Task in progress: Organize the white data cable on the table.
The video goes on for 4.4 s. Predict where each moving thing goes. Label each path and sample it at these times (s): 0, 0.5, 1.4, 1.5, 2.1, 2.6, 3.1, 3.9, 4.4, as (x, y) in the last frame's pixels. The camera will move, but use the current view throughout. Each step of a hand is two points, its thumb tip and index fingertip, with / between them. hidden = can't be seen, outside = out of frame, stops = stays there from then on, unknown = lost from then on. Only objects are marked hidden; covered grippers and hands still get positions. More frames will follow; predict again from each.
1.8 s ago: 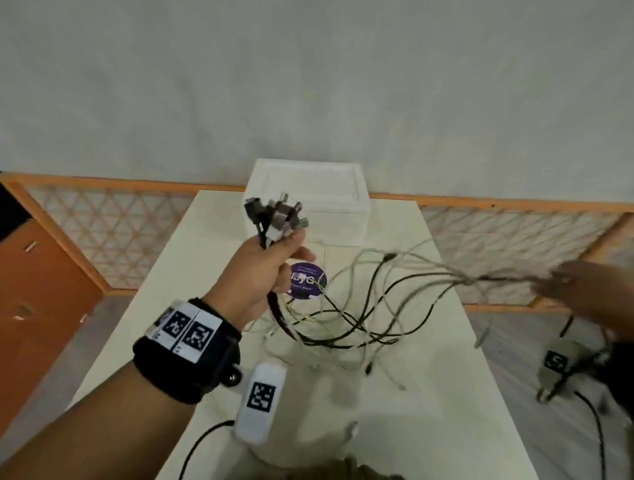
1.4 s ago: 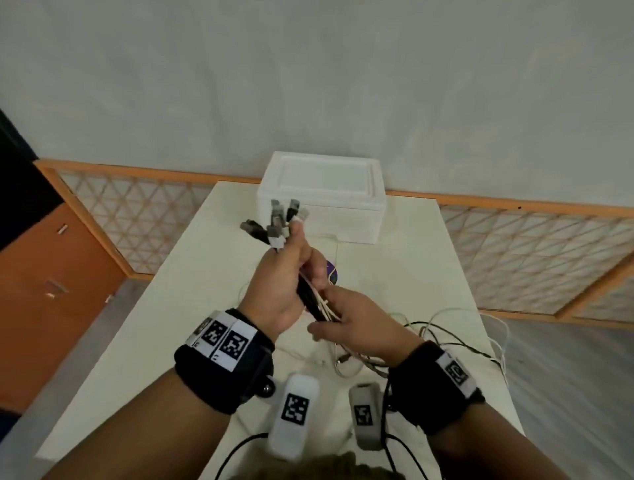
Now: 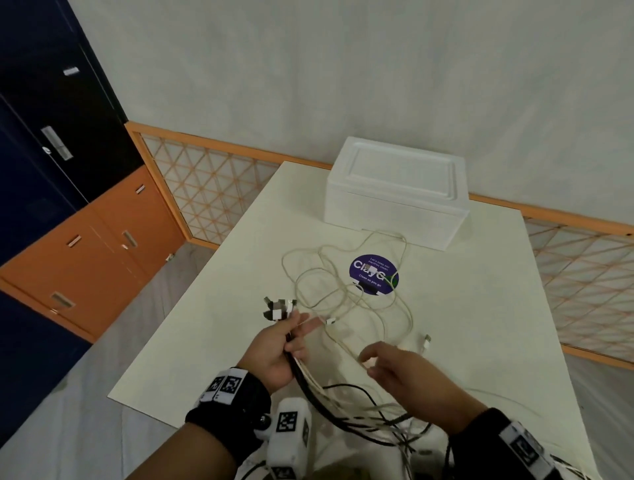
bundle of black and white cables: (325, 401) (341, 373) (351, 356) (353, 354) (320, 344) (316, 341) (303, 351) (305, 351) (307, 333)
white data cable: (342, 344) (356, 345) (360, 338) (360, 336) (330, 327) hidden hidden hidden hidden
white data cable: (371, 236) (371, 236) (371, 236) (371, 236) (371, 236) (371, 236) (371, 236) (363, 236) (331, 268)
left hand: (302, 312)/(311, 320) (300, 268)/(309, 268) (312, 248)/(321, 248) (317, 250)/(326, 250) (300, 261)/(307, 268) (317, 271)/(315, 290) (198, 276)/(200, 295) (281, 267)/(291, 283) (319, 257)/(319, 271)
right hand: (368, 369)/(360, 364) (470, 369)/(462, 370) (468, 413)/(462, 399) (451, 379)/(446, 371) (354, 348)/(347, 341) (318, 356)/(333, 293) (405, 386)/(406, 376) (400, 283)/(398, 286) (298, 297)/(315, 264)

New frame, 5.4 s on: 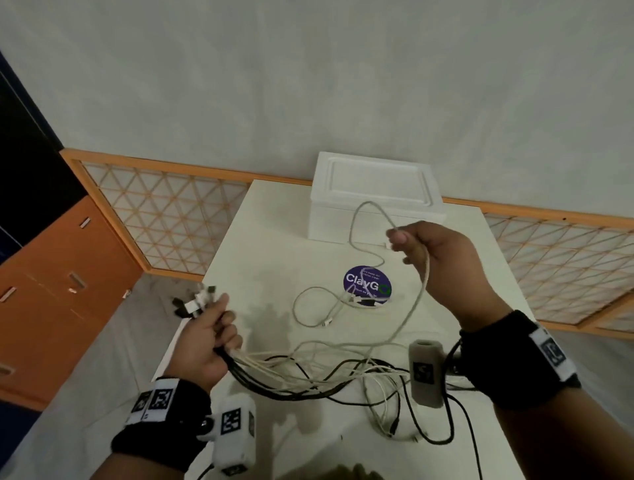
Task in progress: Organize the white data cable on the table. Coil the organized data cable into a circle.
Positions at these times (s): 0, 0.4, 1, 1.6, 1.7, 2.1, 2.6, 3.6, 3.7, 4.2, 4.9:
bundle of black and white cables: (292, 381) (336, 373) (334, 372) (318, 367) (318, 371) (324, 407) (326, 378) (342, 384) (339, 389) (330, 391) (344, 378)
white data cable: (401, 233) (398, 186) (468, 299) hidden hidden hidden hidden hidden hidden hidden hidden
thin white data cable: (317, 302) (317, 302) (317, 302) (317, 302) (317, 302) (317, 302) (365, 284) (413, 369) (417, 368) (424, 323) (397, 343)
left hand: (228, 295)/(218, 313) (330, 289)/(318, 286) (251, 291)/(254, 312) (274, 275)/(273, 318) (237, 285)/(240, 323) (264, 329)/(260, 348) (271, 297)/(279, 322) (259, 286)/(268, 297) (261, 288)/(271, 296) (251, 303)/(252, 297) (323, 282)/(335, 283)
right hand: (393, 232)/(391, 244) (411, 222)/(396, 202) (616, 248)/(607, 243) (339, 394)/(340, 376) (371, 394)/(370, 383) (357, 363)/(357, 339) (375, 297)/(376, 305) (508, 357)/(513, 376) (515, 348)/(524, 371) (510, 289)/(497, 294) (368, 342)/(354, 335)

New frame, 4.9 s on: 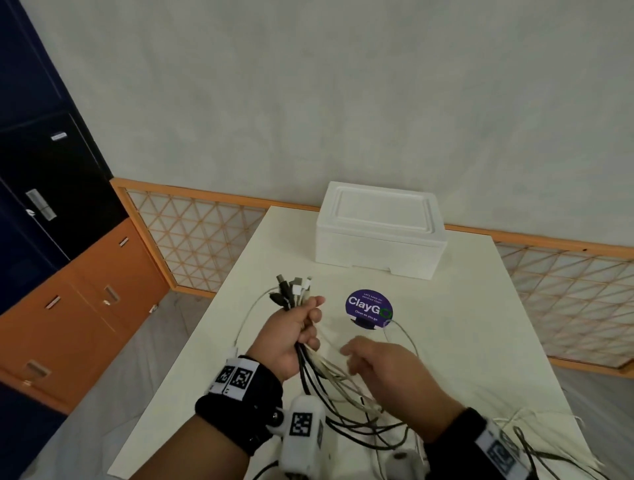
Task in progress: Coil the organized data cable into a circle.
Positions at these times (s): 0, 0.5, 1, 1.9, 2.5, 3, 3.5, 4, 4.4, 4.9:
bundle of black and white cables: (327, 391) (355, 398) (342, 360) (320, 311) (328, 324) (337, 300) (331, 313) (328, 327) (327, 322) (334, 308)
thin white data cable: (332, 341) (385, 374) hidden hidden hidden hidden hidden hidden hidden hidden
left hand: (313, 300)/(324, 301) (314, 291)/(319, 305) (352, 290)/(357, 290) (318, 274)/(324, 272) (327, 278)/(341, 288) (360, 326)/(372, 303) (357, 333)/(358, 345) (347, 337)/(343, 357) (355, 337)/(355, 350) (347, 308)/(354, 309)
right hand: (349, 358)/(337, 350) (446, 433)/(457, 452) (325, 341)/(320, 293) (332, 316)/(334, 309) (329, 318)/(326, 293) (311, 313)/(320, 295) (312, 338)/(304, 279) (305, 335)/(295, 297) (317, 301)/(306, 298) (330, 302)/(327, 286)

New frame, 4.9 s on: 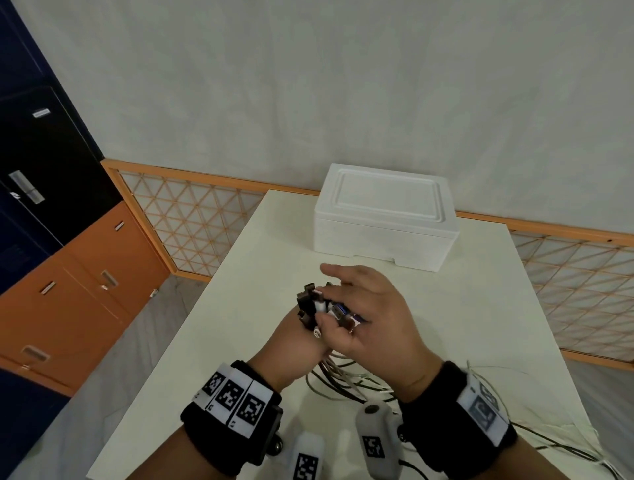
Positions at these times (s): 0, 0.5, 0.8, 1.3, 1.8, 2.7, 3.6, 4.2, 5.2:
bundle of black and white cables: (325, 315) (320, 308) (315, 292) (309, 290) (315, 302) (303, 314) (342, 344) (341, 345) (324, 298)
left hand: (342, 313)/(349, 317) (354, 322)/(347, 333) (333, 316)/(344, 321) (316, 239)/(323, 286) (303, 233)/(307, 273) (232, 213)/(232, 228) (337, 248)/(350, 283) (330, 243)/(361, 266) (304, 274)/(257, 216)
right hand: (321, 308)/(317, 289) (308, 309)/(297, 290) (283, 316)/(297, 251) (305, 297)/(303, 298) (294, 311)/(302, 310) (371, 375)/(362, 360) (319, 309)/(328, 322) (329, 301)/(357, 332) (332, 300)/(356, 309)

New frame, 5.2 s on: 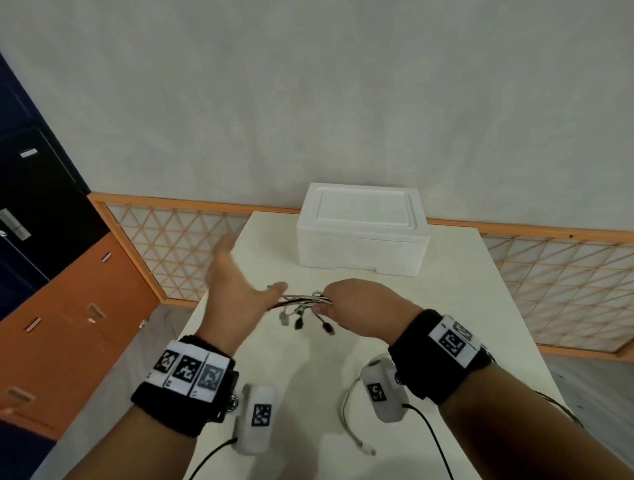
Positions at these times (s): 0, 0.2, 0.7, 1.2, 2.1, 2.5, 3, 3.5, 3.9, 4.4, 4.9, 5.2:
bundle of black and white cables: (305, 302) (319, 328) (331, 306) (341, 276) (310, 220) (324, 224) (283, 214) (296, 215) (289, 209) (301, 226) (273, 221) (315, 235)
left hand: (284, 280)/(239, 231) (333, 339)/(348, 273) (295, 304)/(273, 306) (335, 275)/(314, 289) (255, 181)/(240, 204) (307, 212)/(287, 228) (217, 167)/(203, 171) (231, 175)/(217, 186) (237, 180)/(228, 186) (252, 203)/(247, 206) (195, 182)/(187, 187) (260, 210)/(258, 215)
right hand: (312, 303)/(335, 310) (319, 314)/(322, 319) (370, 322)/(384, 332) (357, 293)/(355, 276) (427, 396)/(440, 344) (345, 294)/(351, 290) (432, 400)/(428, 394) (478, 361)/(481, 376) (462, 335)/(469, 317) (337, 320)/(341, 323) (480, 421)/(506, 424) (436, 322)/(460, 278)

